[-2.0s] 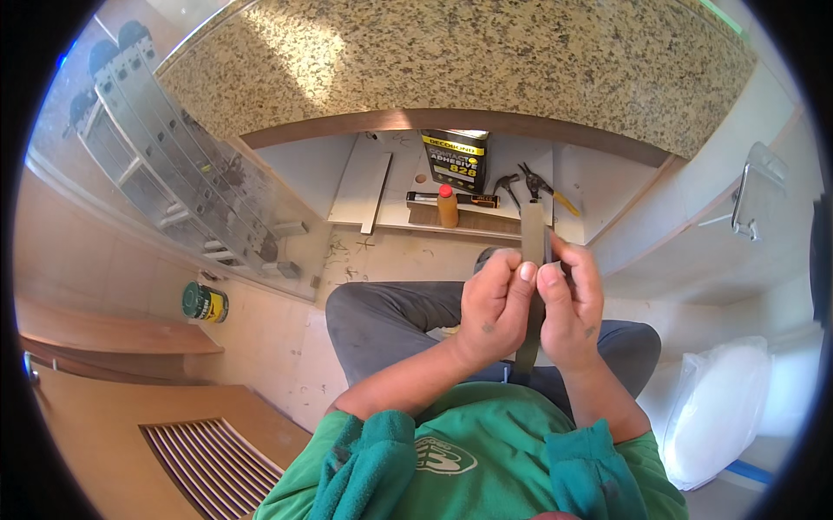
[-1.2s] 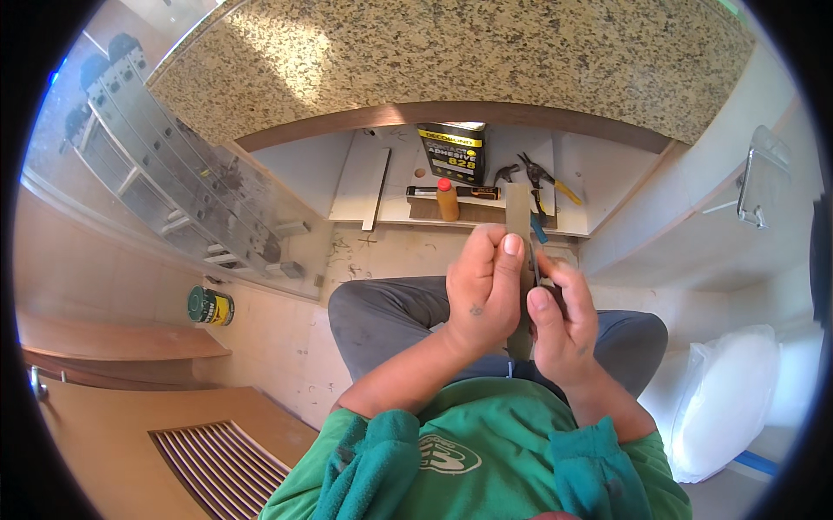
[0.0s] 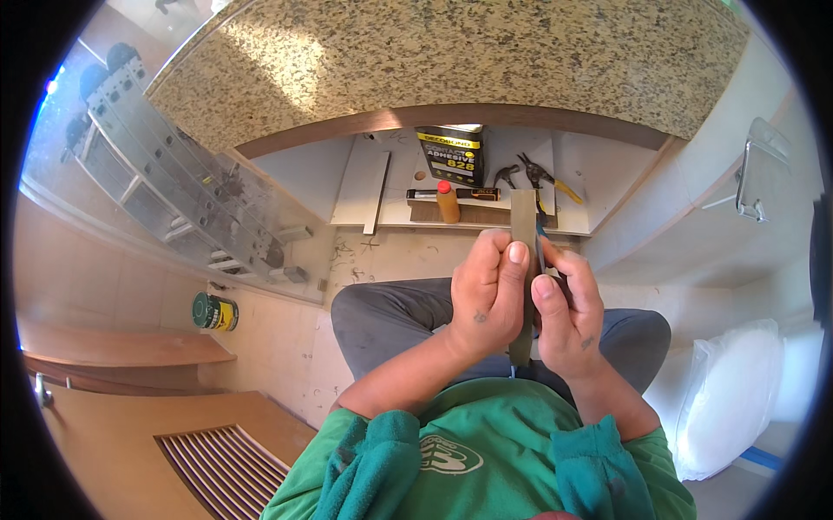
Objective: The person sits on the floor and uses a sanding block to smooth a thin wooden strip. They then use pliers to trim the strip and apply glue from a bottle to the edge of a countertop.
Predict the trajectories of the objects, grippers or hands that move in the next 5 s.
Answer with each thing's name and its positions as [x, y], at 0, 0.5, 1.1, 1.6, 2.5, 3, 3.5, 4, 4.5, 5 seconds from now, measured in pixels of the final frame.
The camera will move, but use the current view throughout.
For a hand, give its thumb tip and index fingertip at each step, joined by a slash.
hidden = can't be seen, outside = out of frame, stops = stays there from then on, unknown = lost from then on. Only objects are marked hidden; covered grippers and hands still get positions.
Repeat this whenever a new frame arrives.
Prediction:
thin wood-grain laminate strip: [523, 230] [516, 235] [524, 241] [516, 233] [522, 238] [523, 242] [530, 248] [522, 237] [526, 240] [517, 231]
right hand: [537, 284]/[538, 246] [530, 280]/[529, 243] [539, 281]/[539, 245] [534, 290]/[530, 255] [540, 289]/[533, 253] [536, 279]/[536, 243] [541, 272]/[538, 239] [536, 282]/[534, 248] [539, 281]/[537, 251] [533, 294]/[529, 264]

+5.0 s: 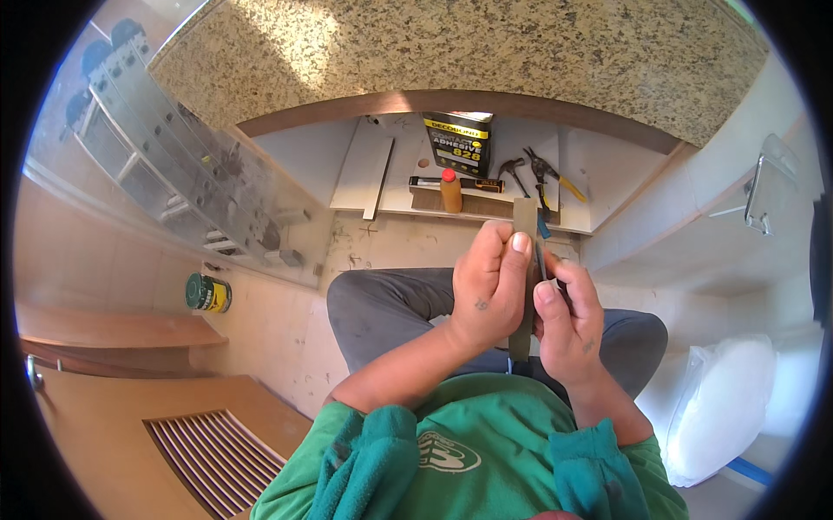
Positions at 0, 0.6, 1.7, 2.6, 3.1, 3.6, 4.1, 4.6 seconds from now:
thin wood-grain laminate strip: [526, 224] [530, 226] [539, 247] [511, 263] [453, 314] [461, 300] [483, 306] [422, 270]
flat dark metal blade: [541, 266] [545, 264] [555, 241] [585, 308] [562, 315] [525, 326] [537, 365] [569, 341]
left hand: [520, 239]/[525, 243] [529, 245]/[533, 249] [534, 263]/[539, 270] [497, 258]/[498, 238] [415, 302]/[423, 293] [475, 347]/[465, 332] [479, 317]/[483, 327] [439, 286]/[436, 295]
right hand: [539, 290]/[536, 258] [543, 286]/[539, 255] [559, 251]/[548, 227] [584, 281]/[569, 266] [552, 300]/[543, 290] [502, 320]/[506, 326] [508, 376]/[519, 376] [547, 342]/[554, 342]

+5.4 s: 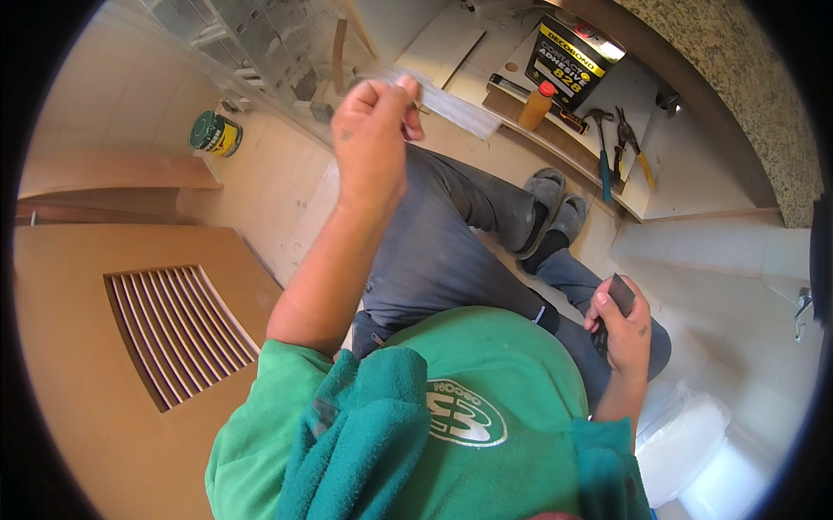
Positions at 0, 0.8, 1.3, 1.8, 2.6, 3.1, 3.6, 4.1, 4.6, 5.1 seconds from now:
thin wood-grain laminate strip: [423, 94] [393, 70] [467, 139] [481, 179] [474, 177] stops
flat dark metal blade: [616, 308] [608, 314] [561, 257] [547, 246] [528, 267] [515, 253] stops
left hand: [410, 81]/[409, 102] [361, 51]/[369, 71] [483, 170]/[474, 185] [501, 231]/[503, 244] [497, 233]/[501, 243] [497, 233]/[500, 243] [496, 233]/[500, 243] [498, 232]/[498, 244] [501, 238]/[501, 254] [499, 240]/[501, 252]
right hand: [599, 291]/[599, 299] [592, 299]/[590, 304] [539, 247]/[537, 255] [525, 238]/[526, 248] [529, 247]/[513, 248] [515, 248]/[505, 246] [512, 250]/[503, 248] [512, 251]/[503, 249] [517, 248]/[508, 253] [512, 251]/[504, 259]

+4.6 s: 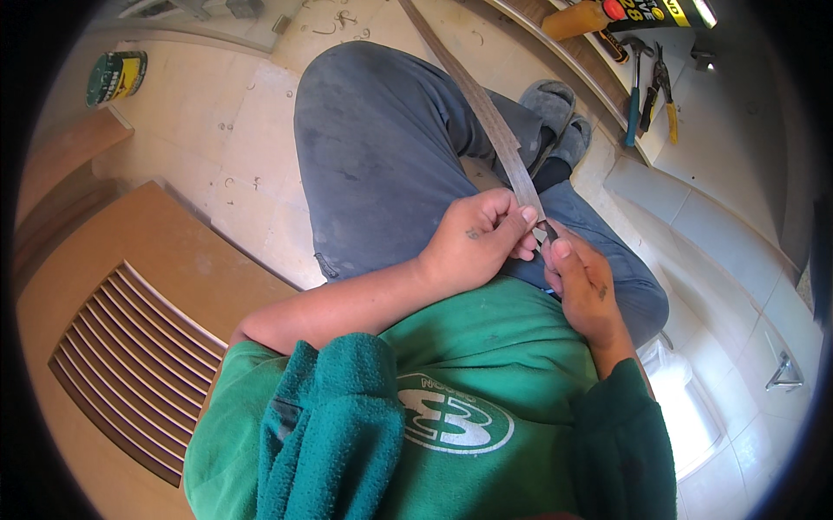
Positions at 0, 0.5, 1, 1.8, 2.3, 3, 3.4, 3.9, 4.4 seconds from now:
thin wood-grain laminate strip: [488, 114] [484, 111] [480, 110] [472, 106] stops
flat dark metal blade: [549, 235] [542, 233] [535, 231] [531, 227] stops
left hand: [532, 212]/[527, 231] [528, 214]/[526, 226] [524, 212]/[521, 229] [521, 207]/[516, 226] stops
right hand: [559, 239]/[533, 225] [548, 239]/[528, 234] [543, 235]/[529, 230] [538, 231]/[526, 229] [536, 219]/[530, 246] [538, 216]/[532, 241] [539, 224]/[522, 208] stops

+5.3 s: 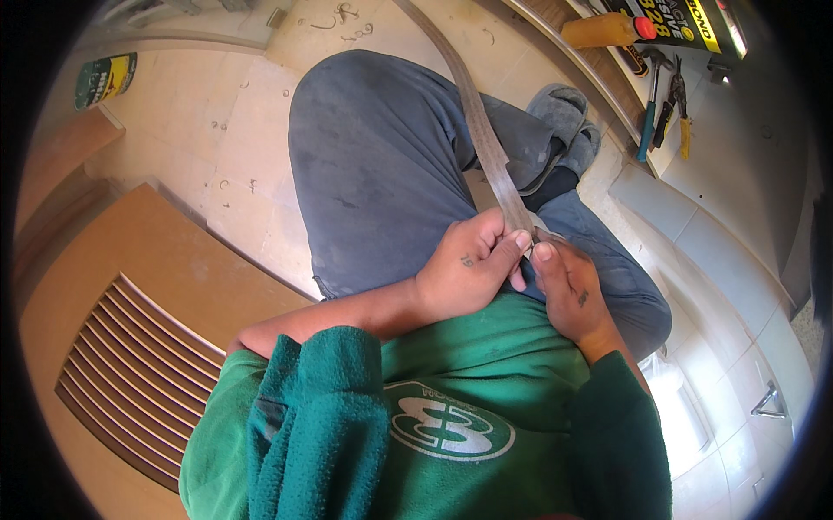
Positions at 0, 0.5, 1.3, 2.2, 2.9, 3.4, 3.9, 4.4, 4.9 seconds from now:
thin wood-grain laminate strip: [482, 130] [489, 124] [548, 159] [560, 223] [644, 319] [595, 181] [526, 89] [489, 64] [492, 70]
flat dark metal blade: [534, 247] [556, 248] [640, 341] [687, 410] [693, 417] [666, 369] [662, 186] [655, 77] [654, 80]
left hand: [524, 237]/[528, 248] [533, 240]/[534, 251] [575, 296]/[593, 259] [629, 324]/[644, 308] [621, 323]/[655, 311] [592, 284]/[594, 264] [558, 159]/[552, 165] stops
right hand: [540, 247]/[524, 247] [558, 259]/[542, 241] [601, 287]/[596, 281] [653, 326]/[651, 316] [667, 328]/[664, 315] [652, 283]/[640, 277] [646, 150]/[639, 137] [636, 81]/[649, 70] [634, 80]/[648, 80]

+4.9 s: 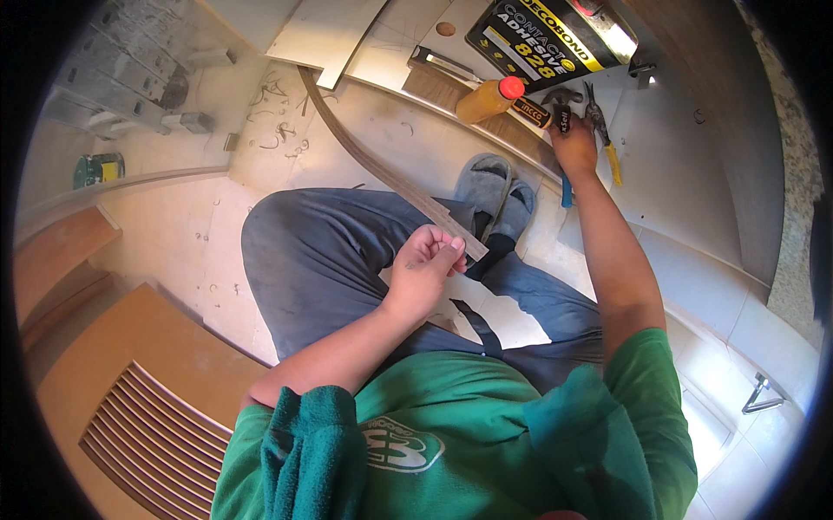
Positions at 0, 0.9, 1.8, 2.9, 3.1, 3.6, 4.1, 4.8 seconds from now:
thin wood-grain laminate strip: [391, 179] [386, 163] [365, 212] [358, 206] stops
yellow-handled tin snips: [597, 123] [593, 127] [579, 294] [494, 319] [491, 317] [493, 319] stops
left hand: [458, 239]/[456, 245] [450, 237]/[448, 243] [434, 282]/[423, 270] [413, 270]/[420, 276] stops
right hand: [552, 124]/[567, 118] [578, 148]/[616, 131] [570, 347]/[562, 287] [496, 374]/[493, 338] [494, 375]/[491, 337] [498, 373]/[494, 337] [499, 374]/[494, 343] [499, 374]/[496, 352]

